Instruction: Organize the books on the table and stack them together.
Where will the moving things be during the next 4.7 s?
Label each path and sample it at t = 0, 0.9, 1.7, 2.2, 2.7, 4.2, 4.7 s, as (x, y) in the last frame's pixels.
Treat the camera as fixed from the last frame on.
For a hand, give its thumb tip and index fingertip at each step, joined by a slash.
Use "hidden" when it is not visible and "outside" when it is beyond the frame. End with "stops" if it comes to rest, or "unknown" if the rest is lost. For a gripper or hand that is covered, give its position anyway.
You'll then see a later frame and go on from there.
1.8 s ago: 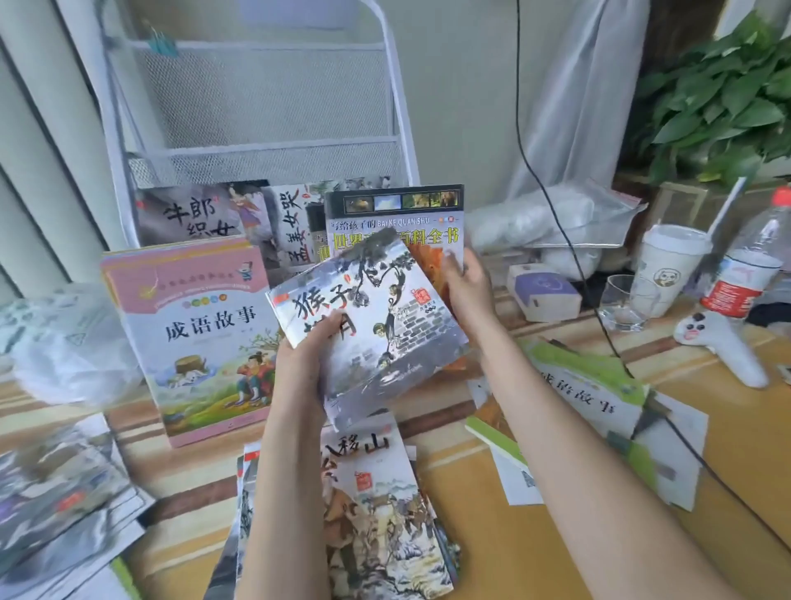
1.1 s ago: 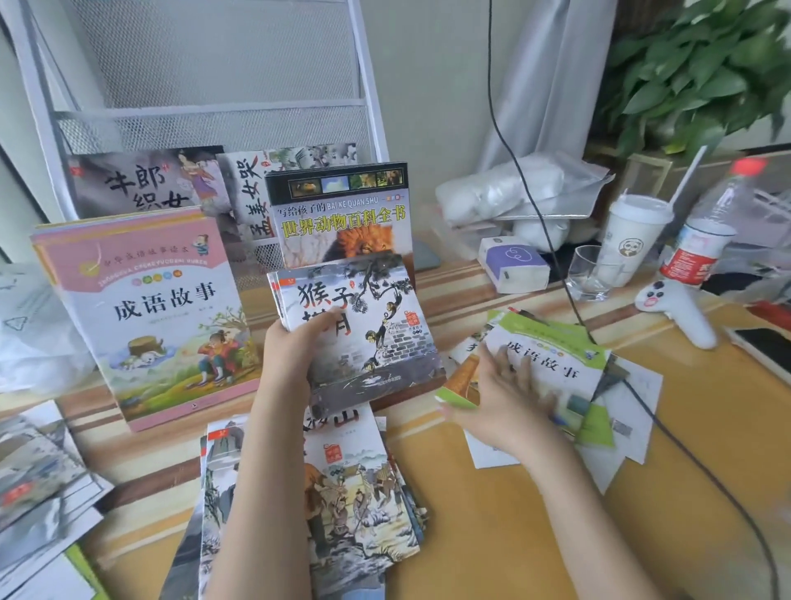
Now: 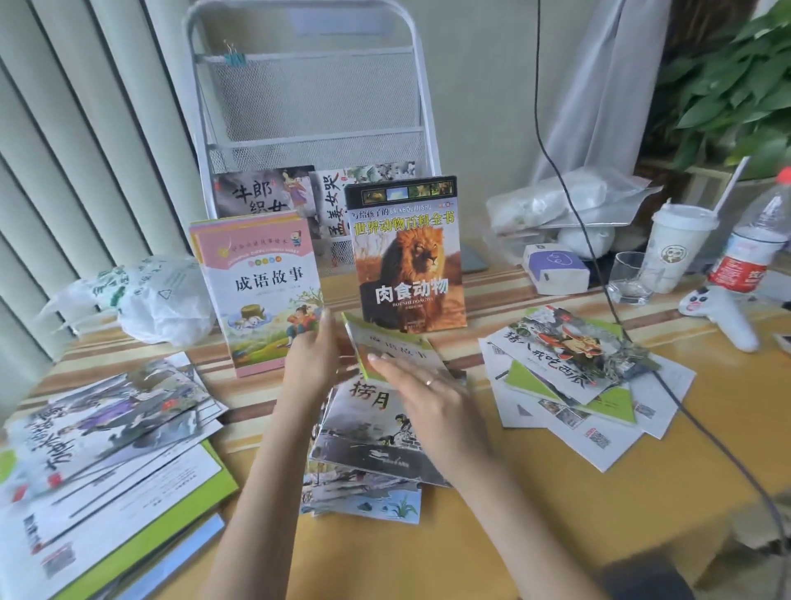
green idiom story book (成语故事): (398, 354) (386, 317) (363, 318) (349, 317) (372, 334) (353, 319) (342, 302)
Pigsy eats watermelon picture book: (569, 350) (550, 330) (371, 412) (372, 462) stops
White Snake legend picture book: hidden hidden (508, 365) (508, 331) (390, 410) stops
green idiom crossword book (成语填字): (593, 396) (593, 396) (593, 396) (593, 396) (570, 360) (498, 266) (394, 309)
left hand: (331, 310)/(359, 344) (365, 323)/(378, 333) (338, 312)/(345, 320) (321, 316)/(334, 323) (341, 320)/(343, 326) (319, 309)/(322, 296) (339, 293)/(365, 306)
right hand: (410, 386)/(375, 353) (565, 364)/(548, 344) (400, 433)/(389, 408) (534, 381)/(511, 333) (492, 367)/(520, 324) (465, 160)/(454, 175) (381, 224)/(372, 223)

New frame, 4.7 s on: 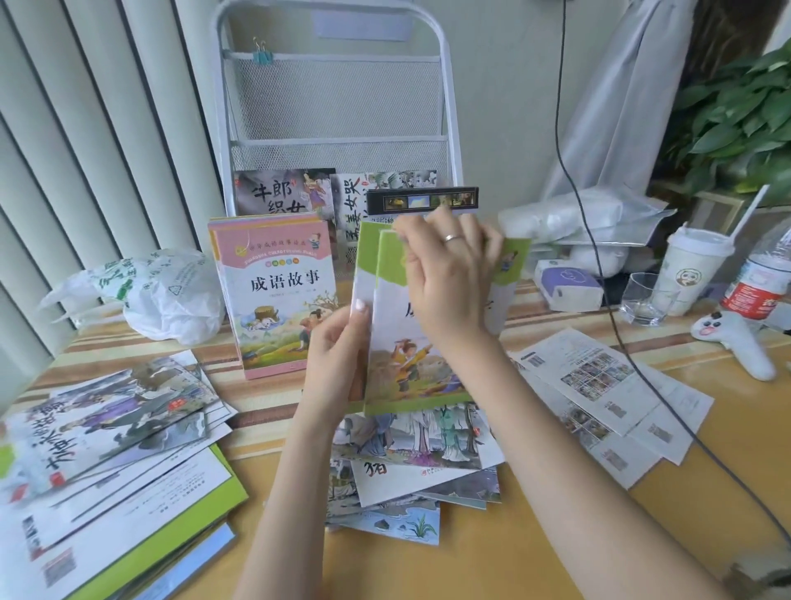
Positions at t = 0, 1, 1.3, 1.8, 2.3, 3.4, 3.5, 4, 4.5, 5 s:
green idiom story book (成语故事): (367, 309) (305, 176) (276, 226) hidden hidden hidden hidden hidden hidden hidden
Pigsy eats watermelon picture book: (402, 476) (402, 476) (402, 476) (402, 476) (402, 476) (383, 451) (384, 456) hidden hidden hidden
White Snake legend picture book: (414, 433) (414, 433) (414, 433) (414, 433) (383, 418) (395, 342) (401, 360) (394, 405) stops
green idiom crossword book (成语填字): (439, 322) (314, 272) (285, 302) stops
stack of illustrated folk tale booklets: (383, 511) (383, 511) (383, 511) (383, 511) (392, 502) (397, 457) (397, 456) (389, 333) (380, 342) (396, 487)
left hand: (364, 300)/(390, 315) (287, 279)/(277, 278) (252, 324)/(236, 333) (287, 347)/(275, 378) (334, 384)/(323, 390) (357, 337)/(346, 318) (362, 332)/(344, 299) (314, 331)/(325, 337) (319, 356)/(322, 337) (351, 358)/(326, 411)
right hand: (414, 232)/(404, 230) (343, 257)/(360, 253) (315, 295)/(333, 280) (436, 356)/(453, 337) (423, 411)/(442, 362) (431, 356)/(433, 322) (451, 337)/(443, 303) (444, 321)/(428, 314) (451, 308)/(427, 308) (408, 365)/(443, 364)

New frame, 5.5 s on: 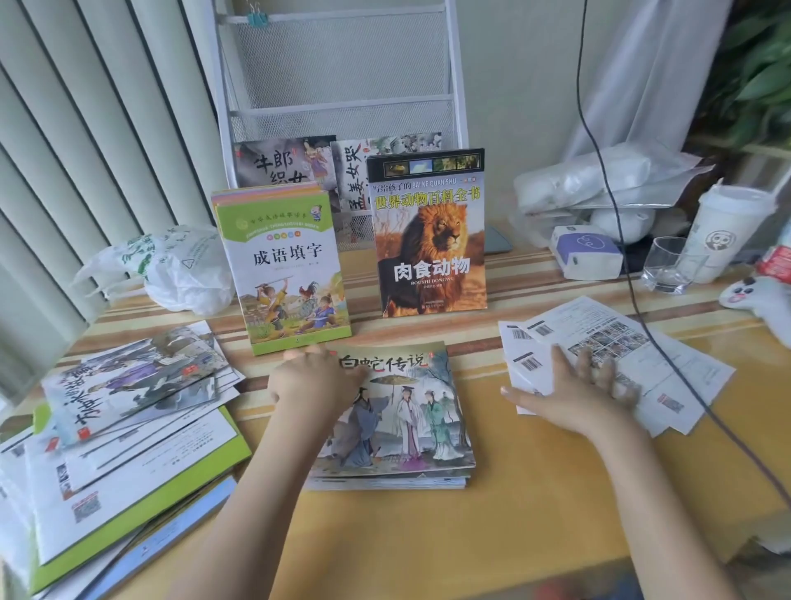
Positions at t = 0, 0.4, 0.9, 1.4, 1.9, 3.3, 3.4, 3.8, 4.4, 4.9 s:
bunch of booklets with tiger cover and white backs: (608, 362) (606, 372) (595, 363) (558, 359) (531, 377) (558, 327) (560, 325) (574, 321) (575, 322) (551, 335)
left hand: (366, 359)/(313, 352) (459, 346)/(451, 312) (493, 358)/(508, 304) (483, 357)/(501, 353) (478, 362)/(516, 345) (523, 321)/(520, 309) (517, 291)/(518, 290) (497, 306)/(507, 300) (516, 281)/(514, 313) (513, 253)/(522, 273)
right hand: (502, 387)/(555, 338) (531, 386)/(513, 330) (518, 346)/(491, 325) (610, 329)/(581, 343) (595, 346)/(574, 354) (625, 294)/(625, 296) (618, 293)/(629, 290) (642, 299)/(643, 292) (631, 299)/(638, 291) (625, 254)/(607, 271)

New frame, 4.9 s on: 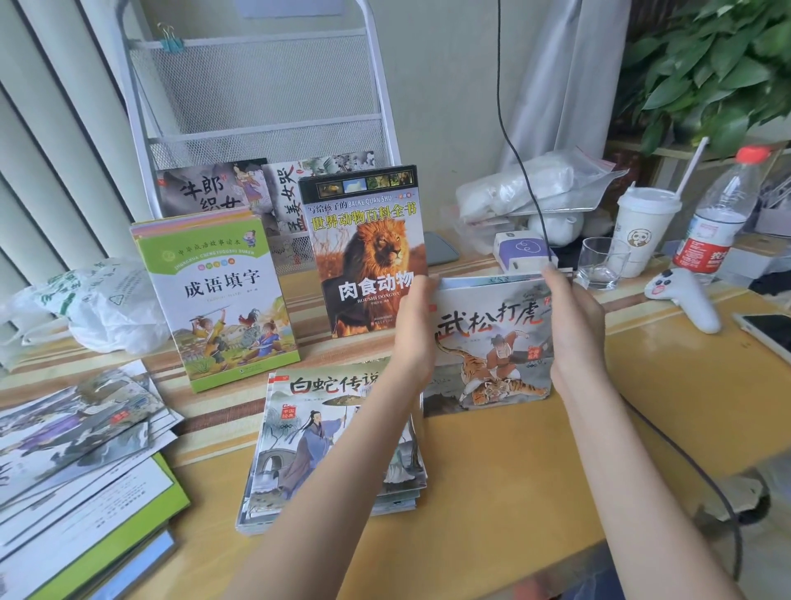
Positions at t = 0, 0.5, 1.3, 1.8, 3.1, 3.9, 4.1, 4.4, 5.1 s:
bunch of booklets with tiger cover and white backs: (489, 343) (506, 343) (323, 435) (359, 425) (336, 430) stops
picture book with robed scholars (方仲永的故事): (68, 427) (68, 427) (68, 427) (68, 427) (75, 417) (66, 433) (69, 435) (106, 438) (213, 322)
left hand: (442, 268)/(453, 286) (488, 311)/(476, 310) (304, 397)/(248, 405) (307, 413)/(312, 384) outside (77, 450)/(50, 466) (19, 495)/(52, 460) (5, 479)/(45, 442) (169, 362)/(145, 337)
right hand: (546, 261)/(533, 278) (547, 297)/(548, 285) (354, 398)/(388, 364) (392, 391)/(394, 351) (106, 462)/(123, 397) (87, 425)/(122, 426) (76, 433)/(114, 430) (191, 360)/(185, 390) (282, 325)/(291, 326)

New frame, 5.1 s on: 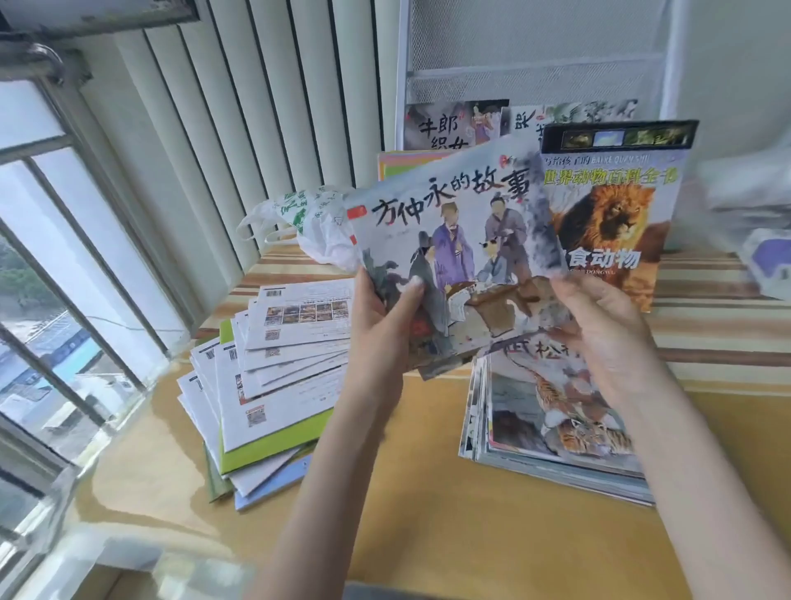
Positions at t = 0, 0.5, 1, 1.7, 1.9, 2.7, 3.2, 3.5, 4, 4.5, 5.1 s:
picture book with robed scholars (方仲永的故事): (460, 254) (599, 338) (570, 387) (559, 389) stops
bunch of booklets with Great Yu cover (大禹治水): (294, 340) (294, 340) (294, 340) (303, 333) (292, 346) (285, 356) (281, 350) (322, 316) (331, 335) (333, 335) (559, 332)
left hand: (419, 280)/(408, 253) (513, 327)/(512, 333) (497, 355)/(466, 308) (204, 378)/(176, 361) (188, 389)/(170, 367) (245, 361)/(203, 319) (237, 362)/(249, 337) (189, 287)/(246, 300) (261, 249)/(270, 281) (297, 314)/(289, 304) (491, 284)/(480, 253)
right hand: (542, 271)/(532, 276) (615, 324)/(616, 309) (579, 359)/(611, 322) (313, 312)/(344, 287) (304, 326)/(325, 301) (316, 355)/(329, 320) (327, 357)/(299, 314) (352, 288)/(356, 282) (371, 248)/(358, 263) (389, 277)/(386, 267) (611, 292)/(627, 272)

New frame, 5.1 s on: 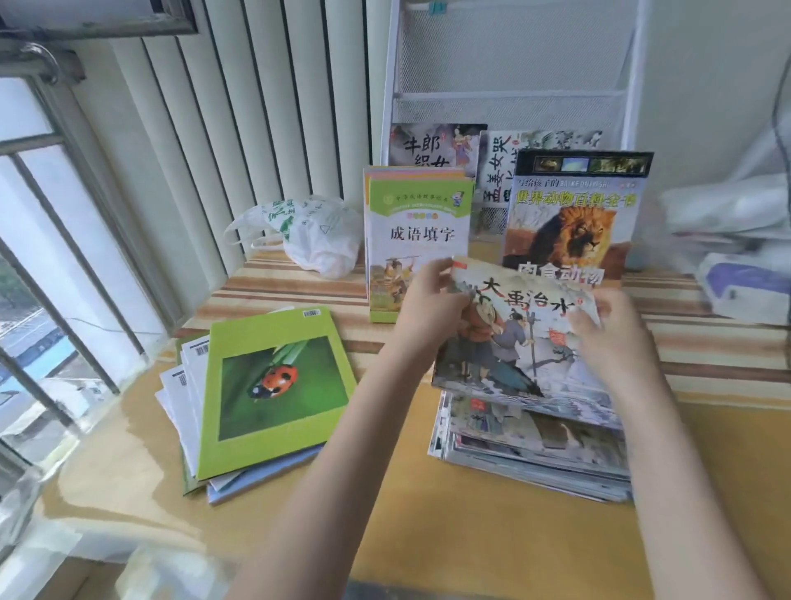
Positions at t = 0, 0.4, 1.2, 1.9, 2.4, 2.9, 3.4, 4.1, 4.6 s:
bunch of booklets with Great Yu cover (大禹治水): (525, 340) (520, 383) (526, 390) (554, 394) stops
green insect encyclopedia with ladybug back: (277, 387) (277, 387) (277, 387) (274, 389) (271, 355) (275, 271) (384, 271) (406, 338) (407, 345)
bunch of white-backed booklets with barcodes: (182, 398) (182, 398) (182, 398) (182, 398) (182, 398) (182, 398) (182, 398) (261, 370) (254, 366)
left hand: (464, 293)/(455, 264) (467, 344)/(449, 314) (477, 354)/(460, 320) (305, 397)/(242, 363) (274, 407)/(266, 351) (216, 223)/(226, 221) (297, 247)/(314, 258) (326, 429)/(301, 355) (293, 401)/(305, 354)
right hand: (573, 304)/(588, 286) (569, 357)/(572, 334) (562, 361)/(589, 331) (319, 396)/(336, 356) (359, 310)/(340, 295) (377, 270)/(370, 262) (434, 266)/(436, 257) (445, 304)/(452, 292) (450, 313)/(454, 306)

